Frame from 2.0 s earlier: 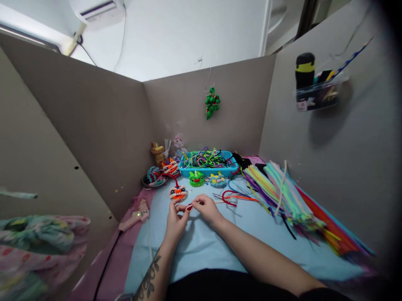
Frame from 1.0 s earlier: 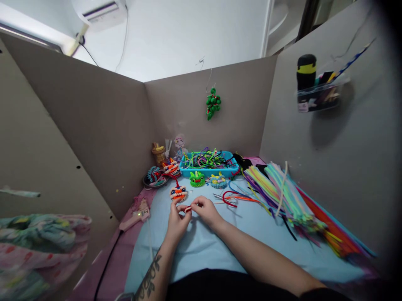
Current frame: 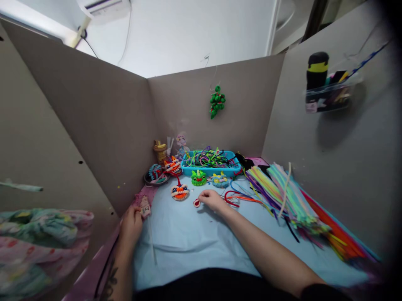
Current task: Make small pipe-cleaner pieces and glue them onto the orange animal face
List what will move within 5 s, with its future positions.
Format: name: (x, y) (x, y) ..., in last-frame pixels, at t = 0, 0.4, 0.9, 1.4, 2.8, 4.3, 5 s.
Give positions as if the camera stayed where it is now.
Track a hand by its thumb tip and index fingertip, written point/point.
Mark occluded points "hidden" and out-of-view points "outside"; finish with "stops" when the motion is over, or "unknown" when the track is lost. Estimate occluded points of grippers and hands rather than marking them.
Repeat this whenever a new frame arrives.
small red and white pipe-cleaner ear: (197, 203) (181, 184) (172, 181) (166, 178) (173, 187) (176, 188) (177, 189)
left hand: (139, 211)/(141, 211) (153, 208)/(155, 207) (163, 186)/(163, 179) (165, 186)/(166, 181) (173, 185)/(170, 179) (177, 185)/(175, 180) (178, 185)/(176, 183)
right hand: (200, 198)/(200, 201) (182, 183)/(181, 184) (172, 178)/(169, 179) (172, 181)/(169, 182) (181, 174)/(178, 175) (182, 202)/(186, 188) (182, 203)/(188, 189)

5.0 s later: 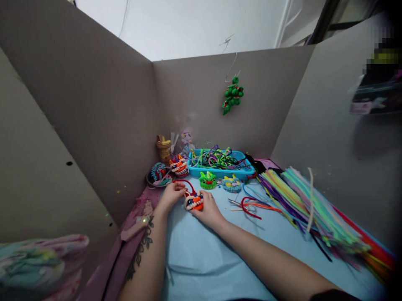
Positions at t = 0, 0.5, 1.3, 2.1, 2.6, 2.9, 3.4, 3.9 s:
left hand: (189, 190)/(185, 187) (188, 189)/(185, 185) (190, 188)/(188, 184) (188, 189)/(187, 185) (188, 191)/(186, 190) (188, 191)/(187, 190) (187, 189)/(186, 189) (177, 189)/(178, 181)

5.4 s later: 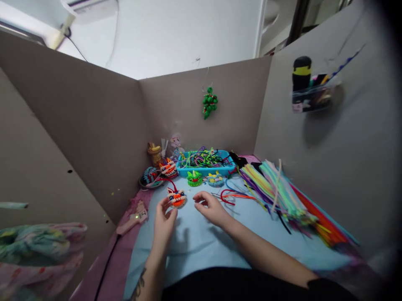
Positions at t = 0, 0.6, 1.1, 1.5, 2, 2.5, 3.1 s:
red pipe cleaner: (222, 193) (230, 192) (219, 185) (200, 173) (200, 176) stops
left hand: (176, 207)/(169, 199) (225, 198)/(229, 197) (207, 201)/(209, 198) (208, 197)/(210, 196) (213, 199)/(217, 197) (215, 200)/(218, 199) (209, 195)/(208, 194)
right hand: (197, 204)/(195, 200) (238, 196)/(233, 191) (230, 191)/(227, 187) (222, 202)/(217, 201) (229, 197)/(223, 194) (221, 204)/(218, 197) (218, 192)/(216, 193)

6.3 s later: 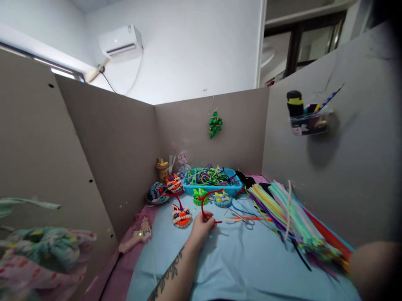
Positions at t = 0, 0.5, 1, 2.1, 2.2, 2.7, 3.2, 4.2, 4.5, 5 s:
red pipe cleaner: (204, 199) (204, 200) (193, 193) (216, 198) (217, 193) (212, 197) (218, 198) (230, 209) (230, 207) (212, 197)
left hand: (216, 218)/(211, 216) (216, 218)/(211, 216) (212, 213)/(207, 210) (213, 213)/(209, 210) (213, 213)/(209, 210) (215, 215)/(211, 213) (216, 216)/(212, 214) (219, 221)/(220, 220) (219, 222)/(219, 222) (217, 215)/(214, 219)

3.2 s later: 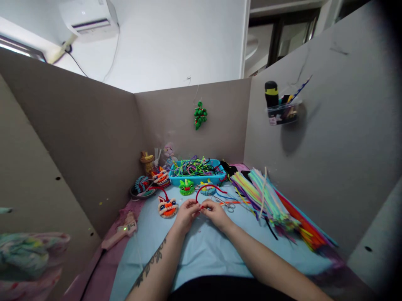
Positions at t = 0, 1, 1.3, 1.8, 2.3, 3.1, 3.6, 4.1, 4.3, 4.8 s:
red pipe cleaner: (202, 187) (214, 197) (213, 195) (196, 187) (194, 188) (192, 190) (191, 189) (198, 189) (204, 192) (209, 195)
left hand: (200, 204)/(196, 203) (203, 208)/(204, 207) (203, 209)/(203, 210) (201, 204)/(199, 207) (201, 203)/(197, 208) (199, 202)/(197, 206) (198, 201)/(197, 205) (203, 207)/(201, 210) (205, 211)/(204, 214) (204, 214)/(205, 217)
right hand: (201, 209)/(201, 211) (203, 211)/(205, 214) (203, 211)/(203, 215) (204, 205)/(205, 209) (203, 205)/(206, 209) (204, 205)/(201, 204) (204, 205)/(202, 205) (206, 203)/(205, 200) (204, 205)/(205, 202) (203, 207)/(205, 210)

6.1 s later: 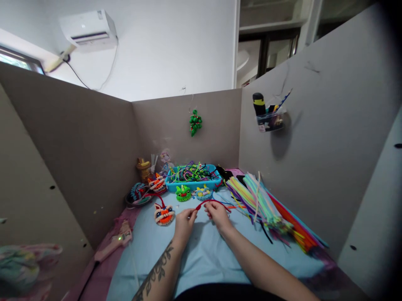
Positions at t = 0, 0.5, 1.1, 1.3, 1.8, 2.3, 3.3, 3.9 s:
red pipe cleaner: (208, 201) (203, 208) (200, 213) (199, 213) (196, 210) (199, 212) (198, 227) (199, 208)
right hand: (205, 202)/(205, 208) (205, 208)/(202, 209) (204, 211)/(204, 216) (204, 212)/(204, 216) (201, 211)/(202, 215) (203, 211)/(203, 216) (198, 211)/(200, 215) (202, 206)/(203, 209)

